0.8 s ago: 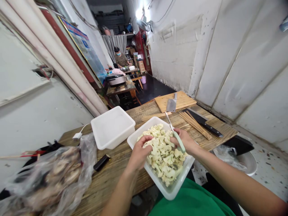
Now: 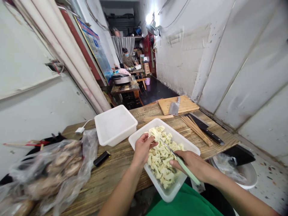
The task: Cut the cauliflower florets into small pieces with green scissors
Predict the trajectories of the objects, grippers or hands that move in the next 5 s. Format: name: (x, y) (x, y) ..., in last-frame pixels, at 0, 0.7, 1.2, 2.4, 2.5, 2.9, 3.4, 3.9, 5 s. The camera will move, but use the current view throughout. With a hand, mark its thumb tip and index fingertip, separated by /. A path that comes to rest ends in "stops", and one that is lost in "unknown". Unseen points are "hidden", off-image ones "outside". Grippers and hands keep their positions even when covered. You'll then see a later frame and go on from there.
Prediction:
green-handled scissors: (179, 160) (178, 159) (183, 152) (205, 160) (201, 161) (193, 166) (192, 163) (193, 165) (208, 157)
left hand: (156, 136)/(154, 136) (157, 138)/(157, 145) (154, 141)/(156, 137) (167, 142)/(166, 142) (167, 139)/(164, 139) (166, 135)/(163, 136) (169, 136)/(166, 139) (168, 137)/(166, 139) (172, 157)/(176, 151)
right hand: (170, 162)/(176, 164) (169, 161)/(178, 169) (175, 152)/(178, 164) (201, 155)/(197, 166) (197, 160)/(197, 174) (186, 169)/(198, 181) (185, 167)/(194, 176) (184, 167)/(196, 179) (201, 152)/(199, 166)

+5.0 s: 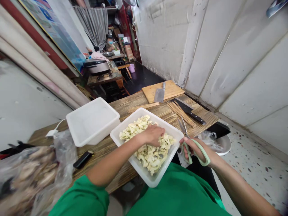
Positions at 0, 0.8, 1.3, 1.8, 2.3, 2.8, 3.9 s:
green-handled scissors: (189, 140) (188, 142) (187, 141) (187, 141) (178, 152) (181, 146) (189, 126)
left hand: (158, 145)/(162, 138) (163, 143)/(167, 138) (149, 130)/(153, 128) (142, 142)/(146, 129) (140, 127)/(143, 129) (139, 144)/(134, 128) (123, 147)/(114, 143)
right hand: (183, 137)/(182, 149) (180, 139)/(185, 151) (180, 139)/(182, 149) (179, 138)/(185, 151) (171, 155)/(171, 161) (174, 146)/(178, 155) (184, 127)/(187, 122)

